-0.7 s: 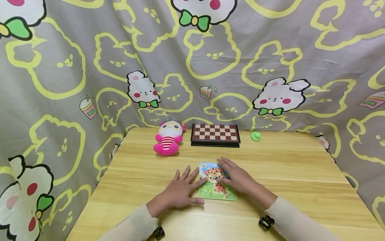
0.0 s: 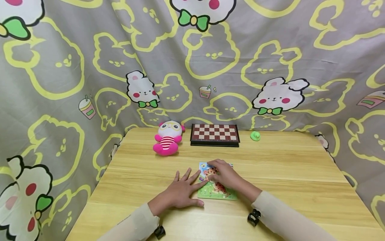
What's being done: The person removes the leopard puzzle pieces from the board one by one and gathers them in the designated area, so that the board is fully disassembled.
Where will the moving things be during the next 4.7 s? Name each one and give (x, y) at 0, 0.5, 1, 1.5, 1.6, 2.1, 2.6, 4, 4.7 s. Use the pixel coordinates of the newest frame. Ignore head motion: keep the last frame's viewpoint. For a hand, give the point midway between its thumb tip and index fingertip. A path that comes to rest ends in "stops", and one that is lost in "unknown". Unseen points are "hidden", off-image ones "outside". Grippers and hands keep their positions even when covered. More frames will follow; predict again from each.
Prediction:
puzzle piece with sky and leopard ear: (206, 168) (206, 168) (206, 168) (206, 168) (206, 168) (207, 168) (207, 168) (208, 168) (213, 166)
right hand: (208, 171) (204, 171) (204, 173) (204, 173) (204, 173) (208, 170) (208, 170) (207, 165) (213, 163)

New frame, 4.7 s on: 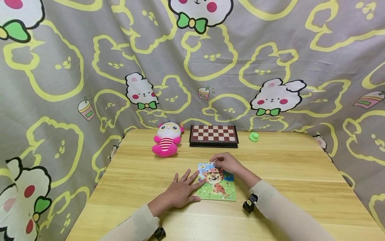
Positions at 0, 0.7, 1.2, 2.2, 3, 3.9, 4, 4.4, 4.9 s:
puzzle piece with sky and leopard ear: (212, 167) (225, 166) (238, 165) (241, 165) stops
right hand: (212, 164) (225, 162) (238, 161) (242, 162) (242, 161) (239, 160) (238, 160) (230, 163) (221, 166)

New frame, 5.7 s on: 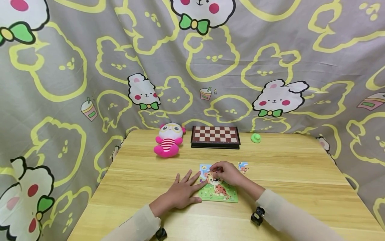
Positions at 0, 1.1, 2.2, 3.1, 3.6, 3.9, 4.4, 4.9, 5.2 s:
puzzle piece with spotted leopard forehead: (216, 171) (215, 170) (216, 169) (218, 168) (222, 168) (226, 168) (235, 167) (247, 166) (253, 166)
right hand: (212, 174) (211, 177) (215, 168) (216, 167) (221, 165) (226, 165) (236, 164) (248, 162) (253, 162)

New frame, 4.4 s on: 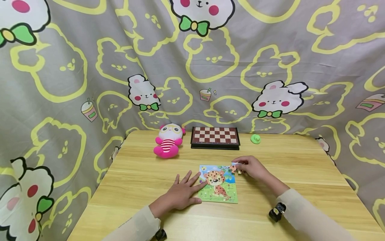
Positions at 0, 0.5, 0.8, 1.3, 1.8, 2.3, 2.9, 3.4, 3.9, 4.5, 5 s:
puzzle piece with spotted leopard forehead: (235, 167) (247, 167) (253, 167) (256, 167) stops
right hand: (235, 164) (247, 163) (253, 163) (257, 164) (258, 165) (258, 164) (258, 164) (259, 164) (255, 164) (244, 167) (235, 171)

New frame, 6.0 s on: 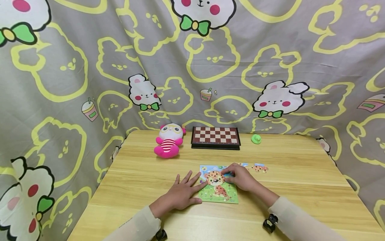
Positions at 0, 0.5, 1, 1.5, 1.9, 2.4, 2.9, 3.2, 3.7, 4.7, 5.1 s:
puzzle piece with blue sky and leaves: (228, 173) (227, 173) (228, 173) (227, 173) (227, 172) (227, 171) (227, 171) (227, 170) (227, 170) (246, 170) (255, 169)
right hand: (223, 178) (224, 180) (225, 180) (224, 180) (224, 180) (223, 173) (223, 172) (224, 171) (225, 171) (244, 167) (253, 166)

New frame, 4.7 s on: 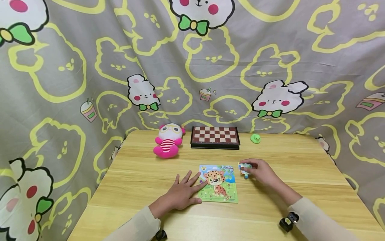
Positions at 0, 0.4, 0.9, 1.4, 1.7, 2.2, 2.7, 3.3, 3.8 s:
puzzle piece with blue sky and leaves: (245, 169) (255, 169) (268, 167) (274, 167) stops
right hand: (243, 167) (253, 166) (266, 164) (272, 164) stops

